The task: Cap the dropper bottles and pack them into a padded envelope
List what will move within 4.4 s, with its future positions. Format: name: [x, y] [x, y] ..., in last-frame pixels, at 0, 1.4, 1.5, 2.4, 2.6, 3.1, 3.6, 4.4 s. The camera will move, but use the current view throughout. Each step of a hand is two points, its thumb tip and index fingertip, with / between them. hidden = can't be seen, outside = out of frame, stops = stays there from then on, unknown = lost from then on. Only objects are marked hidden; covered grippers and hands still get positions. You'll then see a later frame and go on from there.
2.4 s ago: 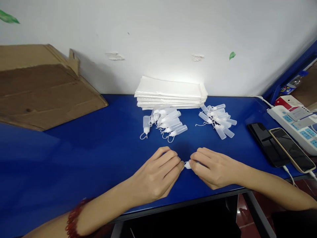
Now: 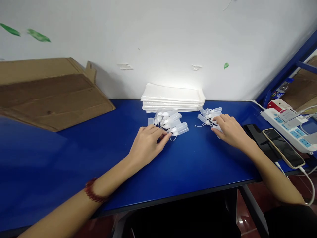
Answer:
translucent dropper bottle with tethered cap: [218, 128] [201, 149] [200, 153] [198, 154] [197, 154] [198, 156] [198, 157] [200, 162]
left hand: [171, 134]/[166, 139] [181, 150]/[184, 144] [181, 151]/[185, 148] [185, 155]/[185, 164] [185, 154]/[186, 165] [186, 155]/[186, 166] [185, 156]/[186, 165] [187, 163]/[189, 175]
right hand: [214, 128]/[214, 123] [200, 150]/[200, 155] [199, 150]/[199, 157] [194, 154]/[198, 160] [193, 155]/[197, 160] [193, 156]/[198, 161] [193, 157]/[198, 162] [195, 162]/[196, 167]

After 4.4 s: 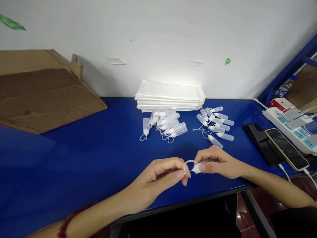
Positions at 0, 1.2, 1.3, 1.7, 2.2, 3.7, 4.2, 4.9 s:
translucent dropper bottle with tethered cap: [200, 168] [198, 162] [197, 162] [204, 158] [200, 167] [201, 166] [199, 168] [196, 150]
left hand: [185, 170]/[188, 182] [186, 162]/[185, 175] [186, 163]/[185, 175] [185, 164]/[187, 172] [186, 167]/[188, 180] [188, 169]/[188, 183] [188, 167]/[187, 180] [179, 156]/[180, 163]
right hand: [195, 168]/[196, 173] [193, 162]/[199, 167] [193, 163]/[198, 167] [198, 161]/[203, 166] [195, 168]/[198, 174] [196, 168]/[201, 173] [193, 171]/[200, 172] [194, 155]/[192, 153]

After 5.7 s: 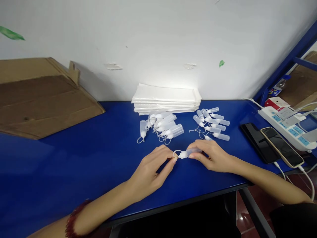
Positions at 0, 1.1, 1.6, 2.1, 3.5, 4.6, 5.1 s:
translucent dropper bottle with tethered cap: [190, 153] [171, 124] [171, 125] [171, 125] hidden hidden hidden
translucent dropper bottle with tethered cap: [209, 139] [210, 139] [209, 140] [208, 140] [194, 158] [191, 161] [190, 158]
left hand: [176, 157]/[180, 160] [160, 133]/[158, 137] [160, 134]/[158, 140] [164, 139]/[160, 149] [179, 161]/[183, 162] [180, 164]/[185, 167] [177, 160]/[182, 160]
right hand: [189, 155]/[185, 153] [208, 139]/[212, 137] [207, 143]/[210, 140] [205, 142]/[207, 142] [192, 157]/[192, 164] [187, 161]/[188, 168] [186, 158]/[184, 163]

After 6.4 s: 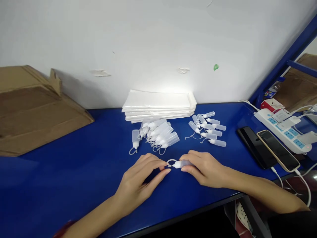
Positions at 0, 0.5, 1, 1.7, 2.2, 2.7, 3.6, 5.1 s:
translucent dropper bottle with tethered cap: [183, 164] [182, 170] [139, 125] hidden hidden hidden hidden hidden
translucent dropper bottle with tethered cap: [218, 143] [218, 143] hidden hidden [214, 138] [190, 160] [189, 171] [184, 173]
left hand: [167, 169]/[169, 169] [168, 172]/[175, 173] [118, 134]/[118, 135] [150, 143]/[150, 145] [159, 155]/[162, 156] [171, 169]/[177, 168] [172, 177]/[181, 178] [172, 176]/[177, 180]
right hand: [181, 169]/[178, 165] [181, 173]/[180, 176] [203, 137]/[202, 136] [214, 141]/[215, 139] [211, 140]/[208, 137] [191, 161]/[184, 160] [190, 175]/[181, 173] [189, 174]/[180, 176]

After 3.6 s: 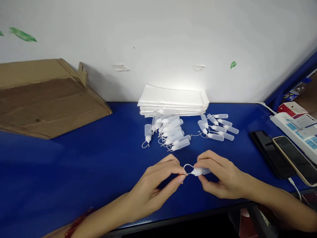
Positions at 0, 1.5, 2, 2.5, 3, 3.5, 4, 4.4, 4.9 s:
translucent dropper bottle with tethered cap: [201, 171] [195, 172] [196, 174] [198, 171] [193, 157] hidden hidden hidden hidden
translucent dropper bottle with tethered cap: [216, 137] [216, 137] [216, 137] [216, 137] [216, 137] [213, 135] [211, 138] [210, 143] [206, 149]
left hand: [183, 175]/[192, 178] [183, 174]/[187, 178] [184, 175]/[188, 178] [183, 173]/[188, 176] [174, 159]/[178, 162] [150, 128]/[152, 115] [163, 142]/[171, 135] [169, 148]/[178, 143] [176, 154]/[183, 143]
right hand: [201, 175]/[193, 173] [200, 174]/[190, 175] [201, 175]/[192, 175] [200, 176]/[192, 171] [199, 168]/[197, 154] [217, 141]/[213, 138] [216, 141]/[212, 140] [214, 145]/[209, 142] [207, 152]/[202, 148]

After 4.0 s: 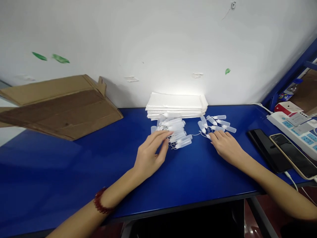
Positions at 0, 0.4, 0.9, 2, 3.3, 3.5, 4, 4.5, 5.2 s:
translucent dropper bottle with tethered cap: [211, 136] [210, 141] [206, 145] [200, 156] [199, 147] [199, 149] [199, 149] [196, 151] [207, 155]
left hand: [167, 139]/[174, 133] [173, 144]/[180, 139] [179, 149]/[185, 140] [185, 155]/[191, 157] [183, 146]/[188, 146] [186, 150]/[190, 150] [183, 151]/[188, 152] [184, 154]/[188, 156] [191, 154]/[194, 158]
right hand: [216, 139]/[212, 139] [214, 142]/[209, 141] [207, 148]/[202, 144] [201, 160]/[193, 155] [199, 150]/[193, 148] [200, 152]/[195, 150] [200, 154]/[190, 150] [198, 155]/[189, 153] [207, 158]/[197, 157]

